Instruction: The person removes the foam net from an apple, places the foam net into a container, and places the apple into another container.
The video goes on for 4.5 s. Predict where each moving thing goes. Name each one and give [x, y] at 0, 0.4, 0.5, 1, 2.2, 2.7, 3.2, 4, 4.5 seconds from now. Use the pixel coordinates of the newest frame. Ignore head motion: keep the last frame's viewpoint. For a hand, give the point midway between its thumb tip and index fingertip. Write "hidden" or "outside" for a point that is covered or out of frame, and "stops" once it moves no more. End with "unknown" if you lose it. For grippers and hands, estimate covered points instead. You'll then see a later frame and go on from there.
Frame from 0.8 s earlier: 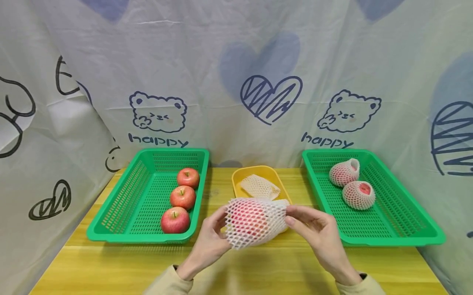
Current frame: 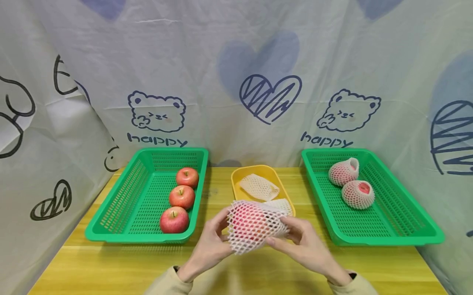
red apple: [248, 224] [246, 225] [246, 227] [243, 231] [237, 236] [235, 236] [232, 234] [228, 233] [227, 233]
white foam net: [256, 225] [254, 227] [254, 227] [254, 231] [261, 231] [268, 227] [275, 220] [274, 200] [267, 189]
left hand: [243, 220] [244, 222] [245, 223] [247, 225] [244, 232] [243, 231] [240, 228] [236, 227] unknown
right hand: [263, 226] [261, 230] [260, 229] [259, 229] [271, 224] [276, 221] [282, 212] [279, 198] [271, 185]

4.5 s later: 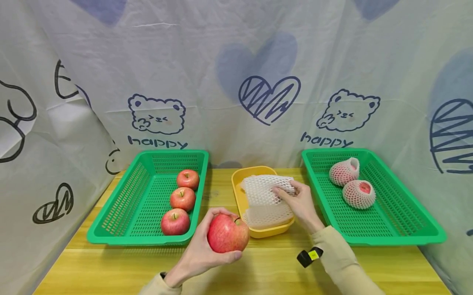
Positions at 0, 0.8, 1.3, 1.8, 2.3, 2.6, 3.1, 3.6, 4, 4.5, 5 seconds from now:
red apple: [228, 234] [227, 235] [226, 236] [224, 237] [222, 236] [222, 237] [220, 233] [220, 233] [221, 233] [218, 230] [205, 221]
white foam net: [268, 189] [257, 186] [258, 189] [258, 190] [256, 197] [256, 197] [256, 196] [259, 194] stops
right hand: [272, 186] [263, 176] [266, 185] [261, 179] [262, 196] [261, 196] [261, 192] [262, 184] [262, 184] [264, 190] [270, 196]

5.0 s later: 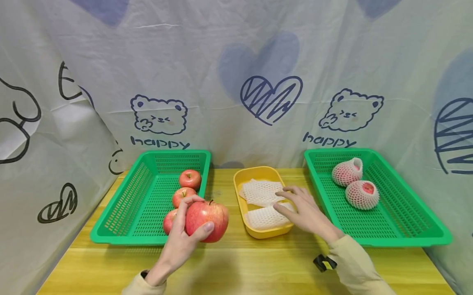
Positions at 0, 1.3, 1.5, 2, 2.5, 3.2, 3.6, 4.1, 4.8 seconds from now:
red apple: [207, 221] [149, 193] [147, 194] [137, 195] [140, 205] [143, 213] [144, 217] stops
left hand: [209, 208] [151, 179] [148, 179] [141, 183] [146, 196] [150, 206] stops
right hand: [272, 197] [288, 201] [288, 202] [290, 201] [294, 201] [294, 202] unknown

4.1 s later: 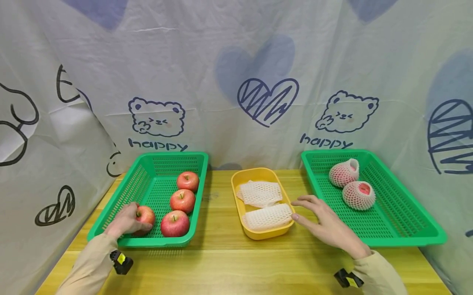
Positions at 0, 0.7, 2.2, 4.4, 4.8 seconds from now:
white foam net: [358, 197] [358, 197] [358, 197] [358, 195] [358, 188]
left hand: [149, 213] [148, 210] [174, 191] [205, 210] [211, 210]
right hand: [288, 206] [290, 205] [356, 162] [350, 186] [352, 180]

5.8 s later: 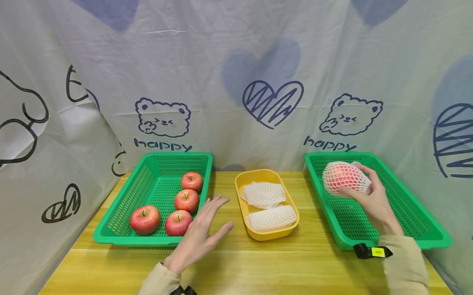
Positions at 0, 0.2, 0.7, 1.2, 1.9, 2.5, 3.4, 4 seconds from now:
red apple: [344, 179] [333, 181] [306, 194] [282, 207] [271, 218] [264, 219] [254, 215] [254, 214]
white foam net: [346, 179] [336, 181] [307, 194] [284, 207] [273, 218] [267, 220] [260, 218] [258, 217]
left hand: [230, 208] [232, 207] [239, 203] [245, 200] [244, 205] [245, 211] stops
right hand: [339, 175] [329, 178] [304, 191] [283, 203] [272, 214] [268, 214] [281, 213] [284, 210]

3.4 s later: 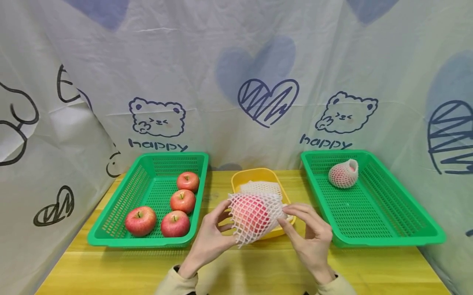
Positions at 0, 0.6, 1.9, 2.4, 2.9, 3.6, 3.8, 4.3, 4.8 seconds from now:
red apple: [251, 215] [250, 214] [244, 217] [240, 223] [240, 225] [238, 225] [237, 225] [233, 225] [230, 225]
white foam net: [256, 217] [254, 217] [251, 218] [254, 222] [257, 223] [261, 222] [263, 222] [267, 220] [271, 217]
left hand: [241, 212] [240, 211] [242, 213] [244, 219] [246, 220] [244, 220] [244, 220] [242, 219] [239, 216]
right hand: [277, 212] [280, 210] [257, 221] [256, 225] [260, 222] [266, 221] [267, 220] [272, 214] [276, 209]

